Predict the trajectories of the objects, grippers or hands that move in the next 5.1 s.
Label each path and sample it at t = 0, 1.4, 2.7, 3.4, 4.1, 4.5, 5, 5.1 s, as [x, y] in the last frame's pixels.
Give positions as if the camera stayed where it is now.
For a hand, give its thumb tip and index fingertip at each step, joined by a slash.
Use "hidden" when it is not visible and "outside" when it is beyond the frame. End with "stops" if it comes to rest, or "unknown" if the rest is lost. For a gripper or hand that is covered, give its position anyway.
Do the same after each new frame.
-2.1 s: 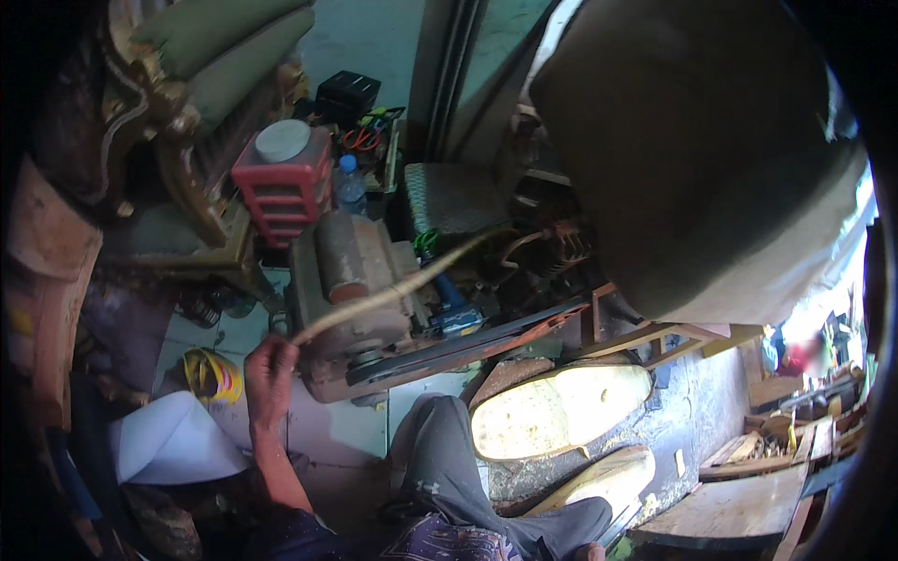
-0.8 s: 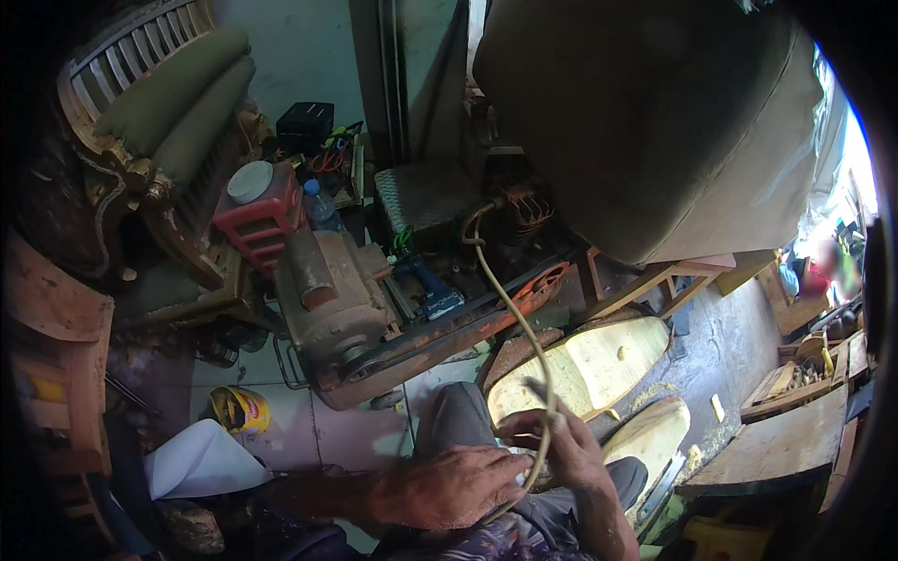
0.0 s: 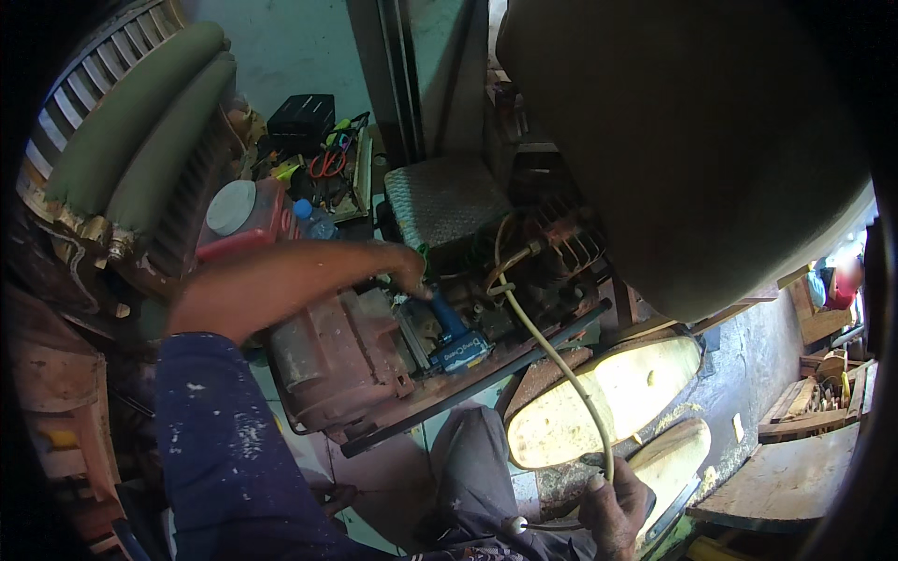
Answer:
beige power cord with plug: [579, 388] [554, 391] [552, 361] [571, 378] [591, 420] [588, 403] stops
blue pneumatic nail gun: [450, 330] [431, 334] hidden [213, 390] [432, 528] [441, 542] [459, 526] [458, 523]
green coiled air hose: [420, 257] [401, 236] [305, 242] [269, 398] [321, 451] [317, 503] [327, 395] [325, 398]
left hand: [427, 301]/[405, 288] [417, 322]/[439, 306] outside [234, 404]/[212, 405] [413, 541]/[413, 531] outside/[412, 546] [304, 298]/[301, 296] [305, 296]/[303, 295]
right hand: [598, 479]/[592, 461] [572, 455]/[565, 449] [560, 450]/[582, 402] [579, 474]/[601, 432] outside/[517, 549] [459, 554]/[446, 516] [471, 544]/[452, 526] [470, 539]/[452, 523]

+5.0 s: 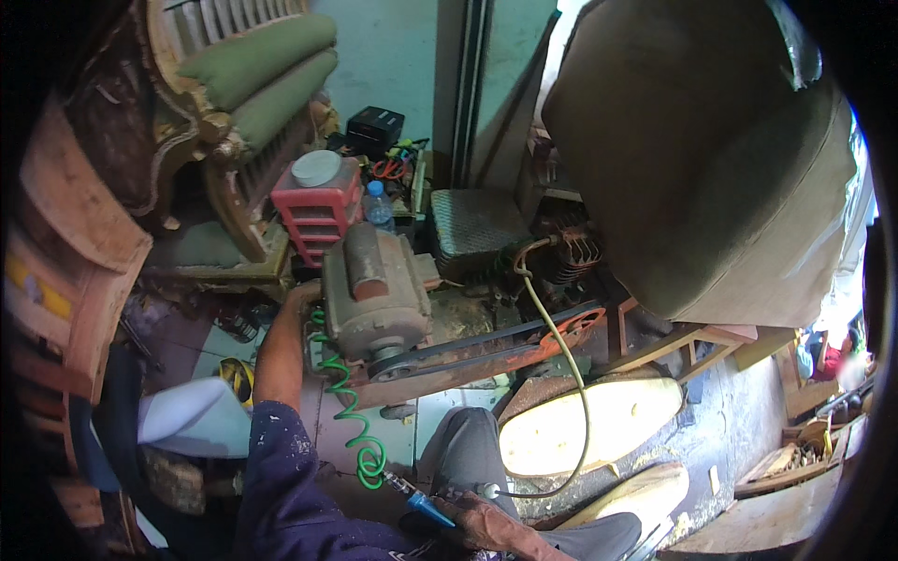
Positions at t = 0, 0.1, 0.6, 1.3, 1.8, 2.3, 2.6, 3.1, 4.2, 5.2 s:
beige power cord with plug: [579, 381] [579, 381] [579, 381] [579, 381] [579, 381] [579, 381] [579, 381] [579, 381] [579, 381] [507, 368]
blue pneumatic nail gun: [436, 513] [435, 509] [416, 514] [431, 537] hidden hidden hidden hidden outside [378, 543]
green coiled air hose: [334, 367] [331, 371] [270, 309] [308, 389] [318, 394] [322, 442] [321, 456] [319, 459] [340, 447] [340, 447]
left hand: [339, 274]/[335, 274] [340, 274]/[336, 275] [219, 231]/[200, 247] [321, 401]/[308, 398] [302, 273]/[299, 271] [341, 281]/[338, 277] [321, 298]/[317, 292] [300, 402]/[286, 397] outside/[459, 555] [344, 536]/[358, 520]
right hand: [449, 528]/[434, 504] [449, 523]/[434, 501] [436, 535]/[410, 501] [459, 539]/[433, 524] [456, 530]/[435, 514] [479, 516]/[463, 492] [486, 517]/[471, 492] [481, 530]/[467, 503] outside/[454, 560] [559, 447]/[555, 406]

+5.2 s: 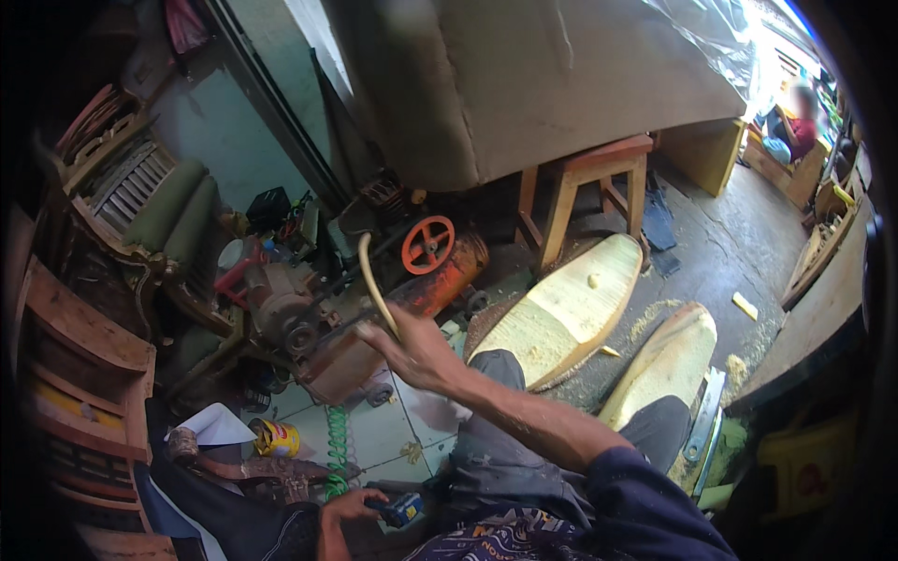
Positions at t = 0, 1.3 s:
beige power cord with plug: [379, 302] [446, 254]
blue pneumatic nail gun: [397, 509] [442, 471]
left hand: [380, 520]/[389, 502] [338, 430]/[331, 430]
right hand: [381, 322]/[385, 299] [406, 273]/[413, 259]

